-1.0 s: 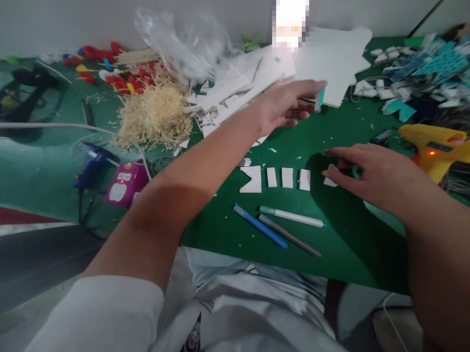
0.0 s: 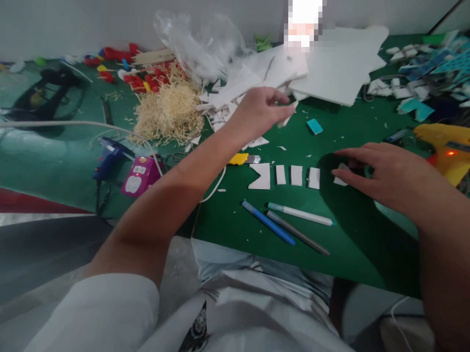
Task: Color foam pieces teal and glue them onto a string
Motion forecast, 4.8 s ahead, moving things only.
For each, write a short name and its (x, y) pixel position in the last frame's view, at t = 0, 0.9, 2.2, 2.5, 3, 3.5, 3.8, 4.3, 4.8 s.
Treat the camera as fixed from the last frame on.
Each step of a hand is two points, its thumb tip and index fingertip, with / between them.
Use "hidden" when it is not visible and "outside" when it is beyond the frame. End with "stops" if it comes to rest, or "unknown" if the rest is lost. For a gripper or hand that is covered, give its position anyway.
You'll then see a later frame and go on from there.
wide white foam rectangle: (288, 113) (277, 123) stops
metal loop-handled scissors: (175, 160) (175, 160) (175, 160) (175, 160) (175, 160) (175, 160) (175, 162) (106, 140) (190, 180)
left hand: (291, 107)/(287, 105) (265, 184)/(275, 163) (243, 163)/(245, 143) (262, 185)/(269, 164) (249, 208)/(242, 210) (179, 174)/(180, 180) (156, 159)/(154, 161) (71, 151)/(67, 157) (176, 153)/(174, 153)
right hand: (329, 169)/(332, 158) (330, 182)/(323, 163) (331, 185)/(324, 165) (331, 183)/(322, 166) (332, 168)/(324, 159) stops

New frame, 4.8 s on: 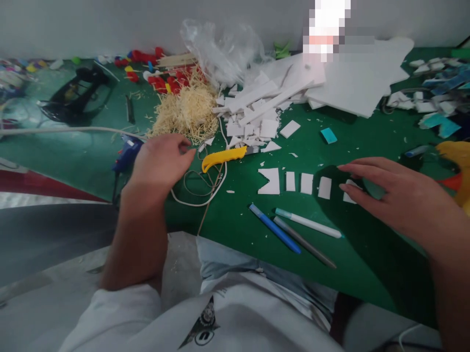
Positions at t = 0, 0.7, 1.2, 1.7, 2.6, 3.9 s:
left hand: (190, 152)/(187, 152) (203, 134)/(204, 140) (201, 134)/(201, 137) (197, 141)/(192, 143) (194, 139)/(191, 140) (334, 177)/(331, 167)
right hand: (342, 180)/(336, 170) (344, 180)/(334, 170) (342, 182)/(334, 171) (343, 184)/(334, 171) (344, 182)/(335, 171) (332, 191)/(329, 187)

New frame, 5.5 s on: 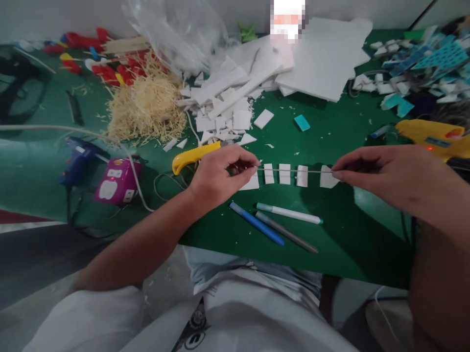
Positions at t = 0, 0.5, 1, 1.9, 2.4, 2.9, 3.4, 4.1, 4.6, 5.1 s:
short gray string: (294, 170) (293, 173) (293, 173) (292, 176) (294, 174) (294, 173) (293, 174) (292, 172) (288, 172) (265, 167)
left hand: (252, 169)/(256, 168) (252, 170)/(256, 169) (252, 171)/(255, 169) (254, 172)/(257, 170) (254, 172)/(257, 170) (250, 171)/(254, 172) (251, 181)/(254, 165) (246, 183)/(250, 156) (241, 185)/(250, 154) (242, 184)/(249, 157)
right hand: (325, 171)/(332, 177) (329, 173)/(331, 176) (322, 172)/(323, 167) (328, 183)/(326, 185) (331, 178)/(336, 180) (330, 179)/(334, 181) (331, 179)/(336, 181) (334, 181)/(335, 179) (317, 164)/(323, 164) (257, 163)/(258, 165)

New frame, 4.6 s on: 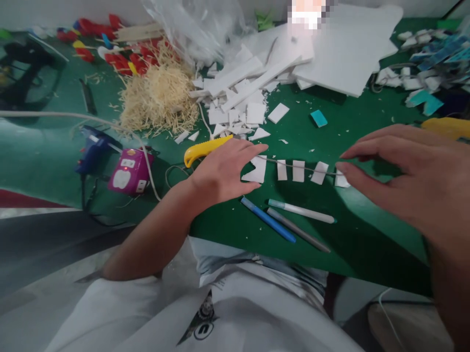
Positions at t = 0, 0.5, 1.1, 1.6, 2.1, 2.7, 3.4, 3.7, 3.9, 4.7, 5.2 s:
short gray string: (305, 168) (278, 162) (278, 168) (279, 169) (279, 170) (279, 168) (288, 169) (287, 166) (287, 166) (293, 165) (298, 165)
left hand: (253, 180)/(263, 148) (254, 178)/(263, 151) (255, 178)/(264, 149) (254, 178)/(263, 149) (252, 174)/(261, 147) (252, 177)/(260, 150) (260, 177)/(270, 147) (263, 176)/(269, 152) (265, 174)/(270, 162) (266, 173)/(272, 155) (267, 173)/(272, 156)
right hand: (340, 160)/(344, 161) (271, 158)/(271, 160) (274, 165)/(272, 169) (271, 165)/(271, 169) (273, 168)/(269, 170) (269, 165)/(267, 167) (281, 177)/(270, 141) (279, 170)/(270, 134) (276, 171)/(268, 136) (293, 172)/(282, 143) (311, 175)/(304, 148)

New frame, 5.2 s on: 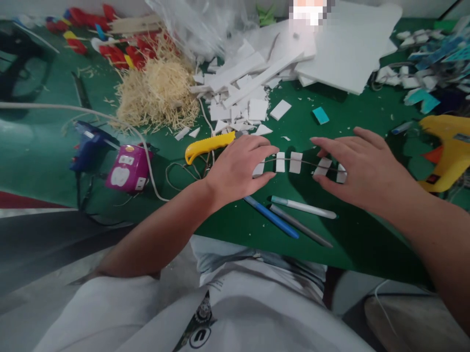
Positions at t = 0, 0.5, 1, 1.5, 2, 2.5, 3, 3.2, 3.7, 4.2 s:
pointed white foam piece: (342, 174) (342, 174) (348, 172) (354, 169) stops
short gray string: (303, 161) (304, 161) (307, 161) (314, 161) (344, 168) (316, 157) (316, 157) (316, 157) (282, 155) (282, 152)
yellow hot glue gun: (452, 137) (452, 137) (452, 137) outside outside outside outside outside outside (448, 161)
left hand: (271, 169)/(276, 152) (271, 169)/(277, 153) (269, 168)/(275, 152) (278, 162)/(285, 150) (331, 166)/(328, 162) (380, 165)/(390, 146) (388, 186)/(407, 148) (396, 197)/(411, 161) (341, 166)/(333, 167) (335, 159)/(326, 171)
right hand: (315, 171)/(308, 144) (317, 173)/(311, 145) (340, 172)/(338, 144) (438, 160)/(454, 165) (426, 153)/(433, 159) outside/(457, 173) (461, 178)/(427, 180) (452, 180)/(426, 179) (432, 176)/(413, 188) (424, 183)/(415, 191)

